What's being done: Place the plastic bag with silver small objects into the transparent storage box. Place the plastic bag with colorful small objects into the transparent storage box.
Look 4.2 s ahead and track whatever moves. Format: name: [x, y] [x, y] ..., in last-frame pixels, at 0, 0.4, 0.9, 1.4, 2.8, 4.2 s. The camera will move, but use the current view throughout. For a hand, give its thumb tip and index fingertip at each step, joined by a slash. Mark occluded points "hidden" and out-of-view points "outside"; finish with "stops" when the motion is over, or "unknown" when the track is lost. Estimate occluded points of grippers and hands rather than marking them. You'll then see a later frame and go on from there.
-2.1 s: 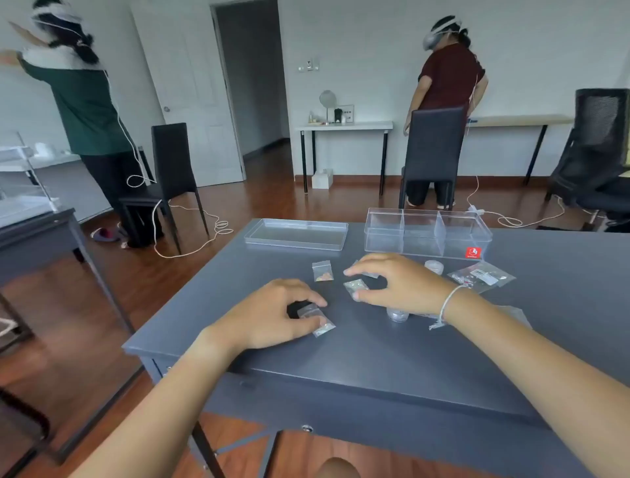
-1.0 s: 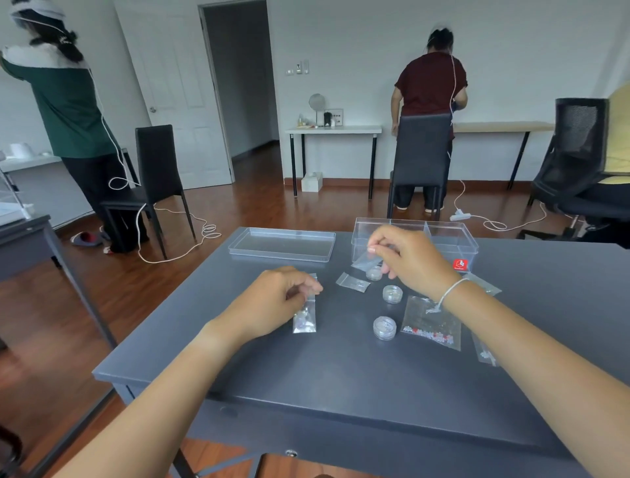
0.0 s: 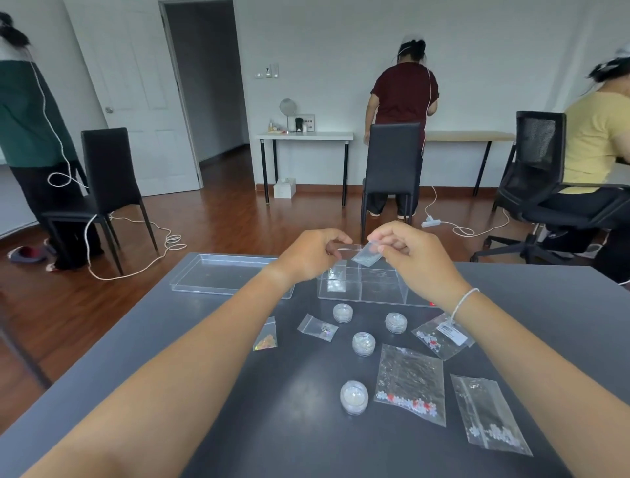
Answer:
small zip bag of silver pieces: [367, 255] [349, 256] [335, 280] [328, 292] [328, 292] hidden
small zip bag of orange and pink pieces: [267, 335] [267, 335] [267, 335] [265, 336] [279, 297] [335, 287]
small zip bag of shiny rhinestones: [317, 328] [317, 328] [317, 328] [317, 328] [330, 342] [373, 261]
left hand: [333, 259]/[348, 243] [300, 263]/[316, 250] [268, 331]/[273, 316] [261, 323]/[275, 309] [273, 280]/[281, 277] [328, 260]/[338, 256]
right hand: [379, 245]/[367, 242] [358, 241]/[344, 237] [336, 257]/[327, 263] [309, 297]/[296, 296] [319, 330]/[306, 325] [384, 242]/[376, 238]

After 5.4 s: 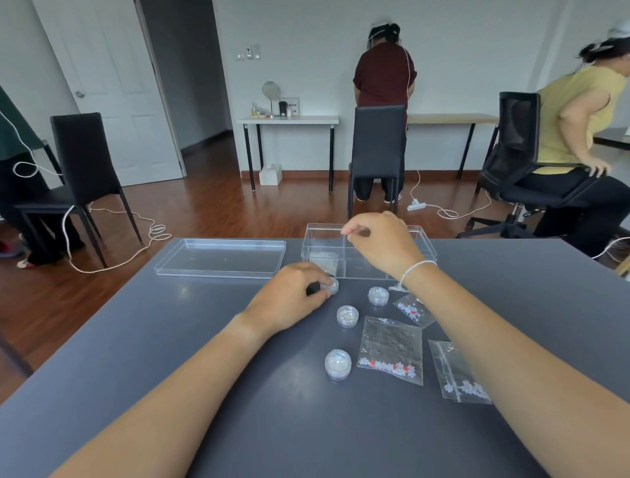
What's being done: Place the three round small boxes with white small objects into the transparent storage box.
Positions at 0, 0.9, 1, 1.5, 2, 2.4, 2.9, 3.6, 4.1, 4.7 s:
small round clear jar: [330, 286] [334, 272] [337, 261] [362, 235] [357, 243] [353, 249] stops
small round clear jar: [378, 296] [380, 294] [381, 292] [383, 285] [386, 282] [389, 278] [382, 236] [369, 248] [372, 254] [372, 254]
left hand: [329, 290]/[333, 284] [335, 283]/[336, 280] [341, 270]/[343, 265] [366, 239]/[365, 236] [357, 249]/[358, 248] [355, 236]/[359, 235] [312, 256]/[315, 246] [307, 254]/[313, 248] [307, 258]/[314, 248] [307, 261]/[313, 248]
right hand: [352, 229]/[339, 233] [373, 299]/[373, 295] [374, 295]/[374, 290] [377, 288]/[377, 283] [380, 287]/[379, 281] [383, 282]/[383, 278] [378, 236]/[379, 236] [367, 243]/[371, 245] [374, 233]/[367, 244] [344, 323]/[337, 307]

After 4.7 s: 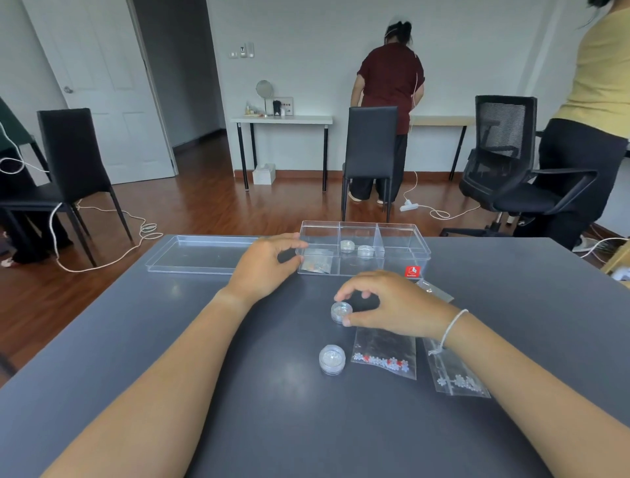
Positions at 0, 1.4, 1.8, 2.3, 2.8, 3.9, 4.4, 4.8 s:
small round clear jar: [342, 312] [364, 286] [384, 263] [399, 247] [399, 250] [367, 248] [366, 254] [367, 264]
small round clear jar: [332, 359] [332, 350] [342, 247] [349, 246] [350, 257] [349, 263] stops
left hand: [301, 257]/[307, 244] [336, 364]/[349, 345] [349, 251]/[355, 239] [359, 249]/[360, 246] [359, 266]/[354, 257] [303, 253]/[307, 243] stops
right hand: [338, 318]/[331, 303] [363, 291]/[360, 284] [380, 264]/[381, 259] [396, 246]/[401, 241] [395, 249]/[402, 248] [363, 245]/[366, 245] [367, 254]/[365, 254] [369, 251]/[364, 253]

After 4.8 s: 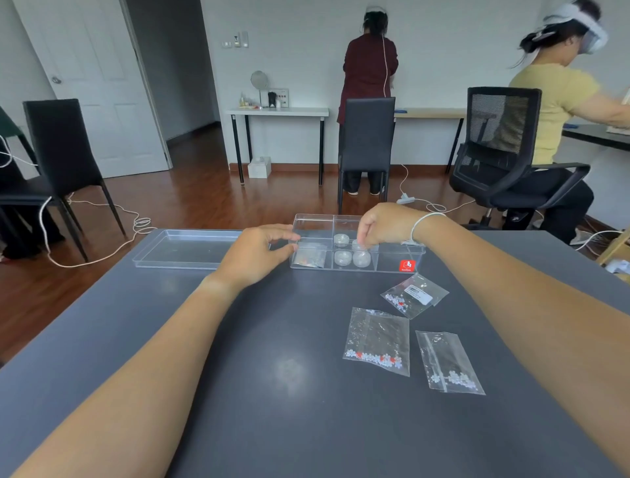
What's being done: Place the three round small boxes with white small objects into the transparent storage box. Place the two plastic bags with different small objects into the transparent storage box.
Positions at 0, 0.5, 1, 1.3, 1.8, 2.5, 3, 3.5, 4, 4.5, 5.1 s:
labelled plastic bag of colorful pieces: [414, 295] [414, 295] [414, 297] [414, 300] [418, 292] [446, 262] [462, 246] [462, 243] [461, 246] [455, 240] [405, 209]
plastic bag of red and white flower pieces: [378, 341] [378, 341] [378, 341] [378, 341] [379, 343] [375, 321] [397, 221] [393, 236] [400, 247] stops
left hand: [295, 245]/[301, 238] [294, 246]/[302, 240] [301, 247]/[309, 231] [359, 300]/[368, 288] [371, 332]/[374, 317] [358, 283]/[364, 292] [372, 195]/[377, 198] [379, 210]/[385, 216] [394, 215]/[395, 214] [443, 327]/[439, 311] [450, 368]/[443, 339]
right hand: [363, 245]/[357, 247] [407, 256]/[408, 257] [411, 289]/[429, 290] [414, 295]/[419, 297] [417, 280]/[414, 263] [452, 243]/[440, 225] [471, 229]/[458, 210] [471, 228]/[461, 207] [469, 228]/[461, 209] [462, 226]/[459, 206] [414, 196]/[404, 177]

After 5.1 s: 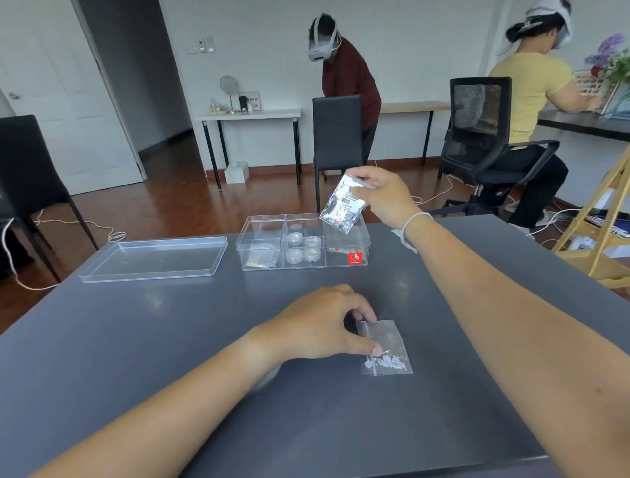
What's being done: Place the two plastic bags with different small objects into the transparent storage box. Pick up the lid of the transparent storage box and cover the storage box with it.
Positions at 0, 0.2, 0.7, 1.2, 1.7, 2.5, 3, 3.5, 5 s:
labelled plastic bag of colorful pieces: [345, 203] [344, 214] [348, 231] [354, 232] [354, 232] hidden hidden hidden hidden
zip bag of white flower pieces: [384, 347] [380, 346] [360, 325] [327, 244] [336, 217] [342, 231] stops
clear rectangular box lid: [155, 258] [155, 258] [155, 258] [155, 258] [155, 258] [155, 258] [155, 258] [163, 260] [183, 215]
left hand: [384, 353]/[380, 325] [381, 350]/[376, 325] [356, 314]/[364, 300] [316, 234]/[322, 222] [324, 204]/[331, 197] [322, 214]/[325, 205] [221, 220]/[225, 211] [116, 270]/[129, 257] [96, 239]/[97, 221]
right hand: [354, 190]/[344, 173] [352, 199]/[339, 186] [355, 210]/[338, 201] [361, 221]/[362, 201] [354, 244]/[356, 219] [355, 244]/[357, 219] [332, 227]/[337, 197] [207, 267]/[205, 238] [264, 195]/[242, 192]

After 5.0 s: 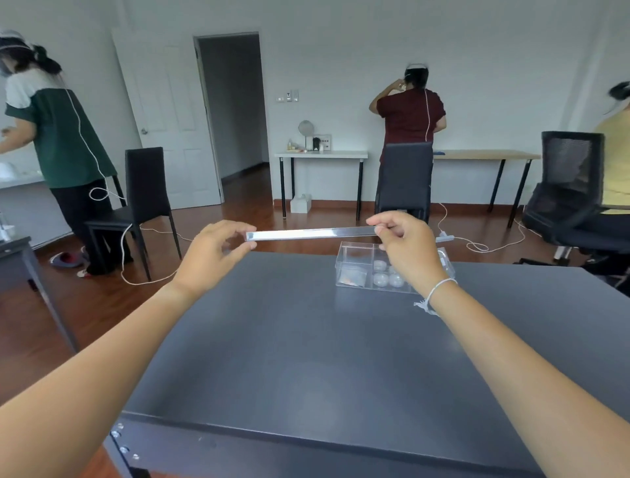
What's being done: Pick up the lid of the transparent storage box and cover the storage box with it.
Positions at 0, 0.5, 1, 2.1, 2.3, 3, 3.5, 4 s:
clear rectangular box lid: [313, 234] [385, 237] [410, 235] [395, 251] stops
left hand: [253, 244]/[257, 231] [316, 215]/[320, 202] [356, 209]/[350, 207] [364, 263]/[344, 231] [364, 261]/[344, 234] [360, 258]/[343, 235] [358, 260]/[343, 239] [360, 262]/[354, 241]
right hand: [380, 225]/[365, 221] [453, 237]/[450, 210] [472, 250]/[481, 236] [446, 263]/[447, 252] [447, 263]/[455, 250] [443, 265]/[450, 251] stops

